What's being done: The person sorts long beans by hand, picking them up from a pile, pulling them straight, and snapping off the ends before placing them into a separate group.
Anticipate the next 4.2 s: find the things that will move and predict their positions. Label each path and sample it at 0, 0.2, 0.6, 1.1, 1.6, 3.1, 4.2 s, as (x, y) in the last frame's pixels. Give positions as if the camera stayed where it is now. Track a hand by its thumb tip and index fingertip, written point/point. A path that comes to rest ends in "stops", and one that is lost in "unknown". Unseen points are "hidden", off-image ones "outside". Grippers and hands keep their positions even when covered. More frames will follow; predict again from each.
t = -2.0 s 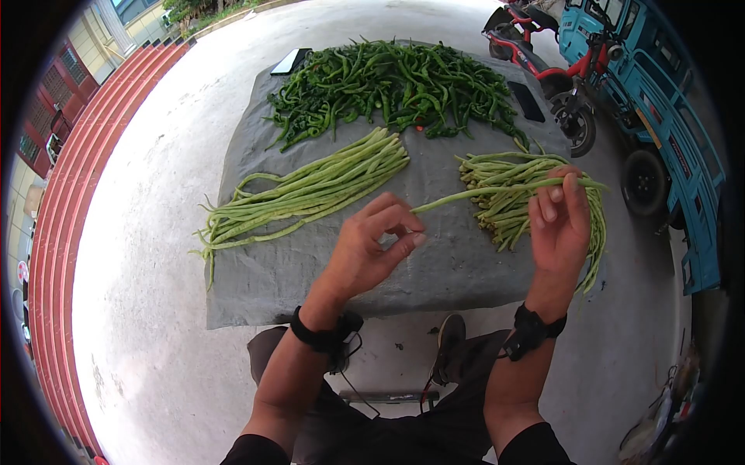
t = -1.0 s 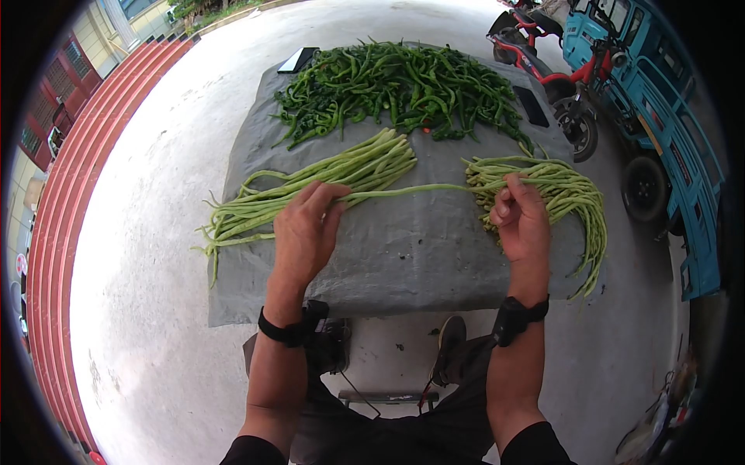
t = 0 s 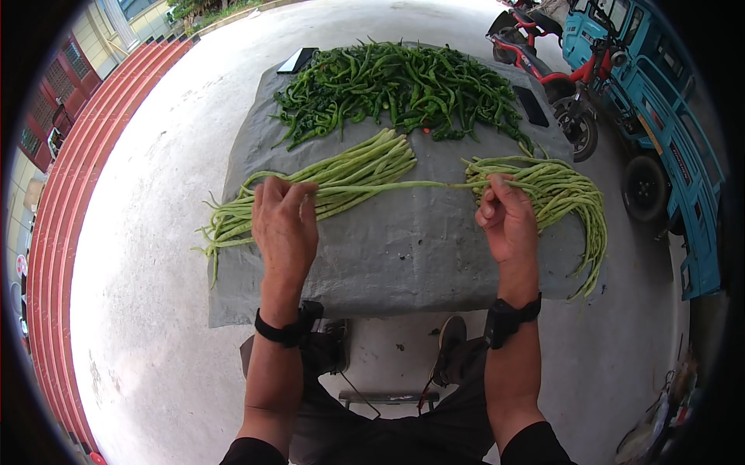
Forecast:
slender green long bean: (365, 188) (367, 189) (368, 192) (367, 185) (367, 187) (370, 198) (397, 236)
left hand: (309, 200)/(311, 189) (311, 203)/(312, 192) (316, 201)/(316, 190) (313, 191)/(307, 177) (305, 183)/(299, 173) (313, 186)/(305, 179) (370, 216)/(359, 196)

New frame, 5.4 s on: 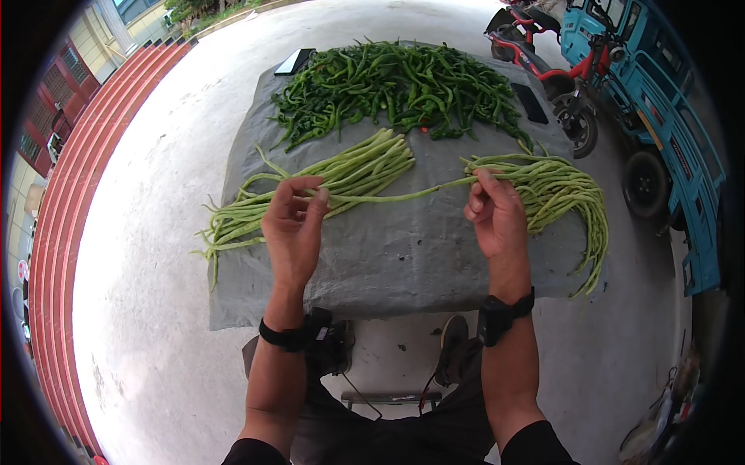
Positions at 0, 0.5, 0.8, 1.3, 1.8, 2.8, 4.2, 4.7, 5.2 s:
slender green long bean: (368, 199) (321, 202) (315, 204) hidden hidden hidden hidden hidden hidden
yellowish-green long bean: hidden hidden hidden hidden hidden hidden (451, 228) (414, 215) (466, 200)
left hand: (323, 192)/(319, 184) (278, 198)/(275, 195) (268, 211)/(266, 212) (263, 222)/(259, 224) (271, 214)/(262, 212) (319, 197)/(314, 200) (396, 230)/(398, 212) (412, 228)/(409, 212) (408, 224)/(400, 218)
right hand: (486, 172)/(483, 174) (440, 167)/(431, 168) (416, 178)/(408, 175) (412, 183)/(406, 178) (424, 185)/(419, 185) (528, 217)/(536, 214) (450, 205)/(449, 182) (417, 218)/(418, 207) (403, 230)/(409, 217)

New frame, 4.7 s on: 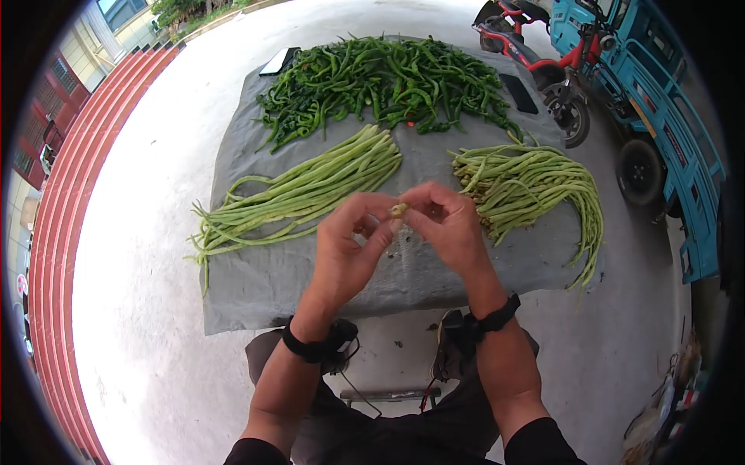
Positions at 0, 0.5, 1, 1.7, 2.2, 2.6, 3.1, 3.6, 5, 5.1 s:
yellowish-green long bean: (399, 213) (453, 195) (448, 199) (450, 199) (391, 238) (390, 245) (389, 245) (373, 220) (332, 207) (328, 209)
left hand: (397, 226)/(393, 210) (392, 222)/(384, 216) (393, 219)/(387, 214) (390, 214)/(383, 203) (391, 214)/(401, 221) (398, 222)/(397, 226) (398, 220)/(395, 226) (381, 208)/(379, 218) (271, 225)/(272, 216) (264, 227)/(264, 220)
right hand: (402, 215)/(403, 204) (388, 229)/(393, 214) (385, 237)/(396, 231) (390, 229)/(392, 224) (430, 190)/(418, 189) (436, 186)/(424, 189) (438, 186)/(425, 189) (479, 169)/(469, 172) (446, 164)/(441, 161) (432, 166)/(427, 165)

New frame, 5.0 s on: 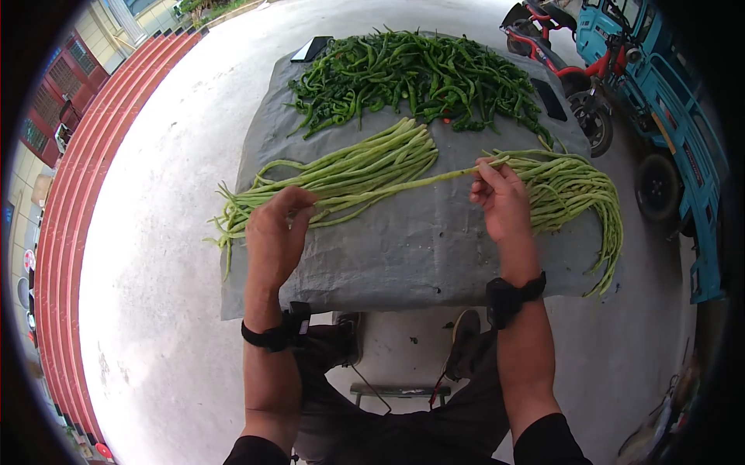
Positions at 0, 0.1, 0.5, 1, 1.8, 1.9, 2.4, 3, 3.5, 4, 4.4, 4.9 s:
yellowish-green long bean: (363, 198) (359, 199) (345, 216) (343, 219) (350, 216) (350, 216) (350, 216) hidden hidden hidden hidden hidden
thick pale green long bean: hidden hidden hidden hidden hidden hidden hidden hidden hidden hidden (591, 207) (590, 225)
left hand: (307, 210)/(308, 201) (299, 212)/(300, 205) (280, 220)/(281, 214) (279, 220)/(277, 217) (286, 202)/(286, 203) (291, 201)/(289, 199) (315, 197)/(313, 193) (337, 191)/(335, 189) (349, 194)/(348, 189) (347, 195)/(346, 191) (349, 196)/(348, 193) (360, 199)/(359, 195)
right hand: (485, 163)/(480, 160) (471, 164)/(465, 163) (438, 167)/(435, 169) (430, 172)/(439, 162) (429, 181)/(428, 175) (432, 182)/(432, 175) (457, 174)/(457, 168) (550, 175)/(548, 174) (555, 211)/(557, 202) (545, 219)/(546, 209) (547, 220)/(548, 209) (523, 209)/(528, 199)

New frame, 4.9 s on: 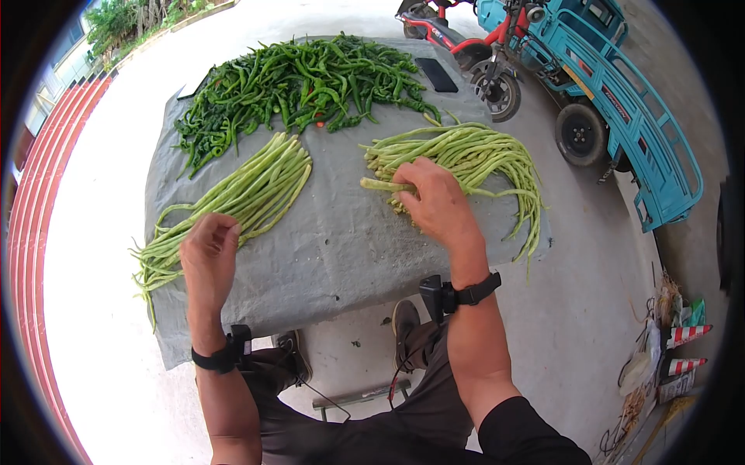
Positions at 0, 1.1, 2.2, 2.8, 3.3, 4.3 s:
thick pale green long bean: (484, 193) (370, 260) (317, 249) (267, 261) (244, 296) (272, 324)
left hand: (232, 229)/(230, 227) (271, 234)/(264, 228) (302, 254)/(321, 262) (188, 310)/(182, 304) (172, 356)/(164, 347) (211, 369)/(202, 364)
right hand: (401, 196)/(404, 184) (286, 248)/(287, 234) (454, 126)/(444, 119) (472, 165)/(466, 159) (459, 175)/(455, 167) (455, 204)/(450, 197)

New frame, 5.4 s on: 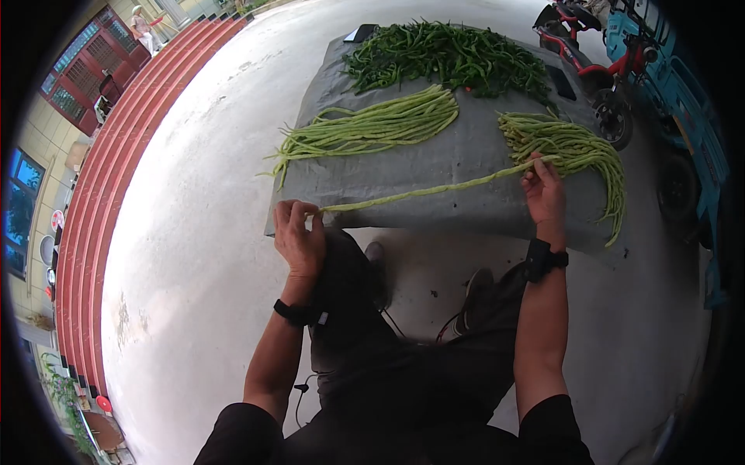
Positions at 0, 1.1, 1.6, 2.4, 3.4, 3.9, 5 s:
thick pale green long bean: (398, 196) (399, 195) (407, 194) (404, 163) (416, 207) (473, 181) (472, 203)
left hand: (316, 217)/(313, 212) (315, 208)/(307, 198) (309, 199)/(302, 199) (320, 182)/(305, 162) (489, 177)/(486, 172) (483, 183)/(476, 179) (464, 211)/(463, 212)
right hand: (539, 160)/(535, 153) (541, 158)/(534, 156) (534, 161)/(534, 158) (513, 156)/(514, 150) (515, 165)/(511, 156) (491, 170)/(484, 167) (526, 157)/(521, 152)

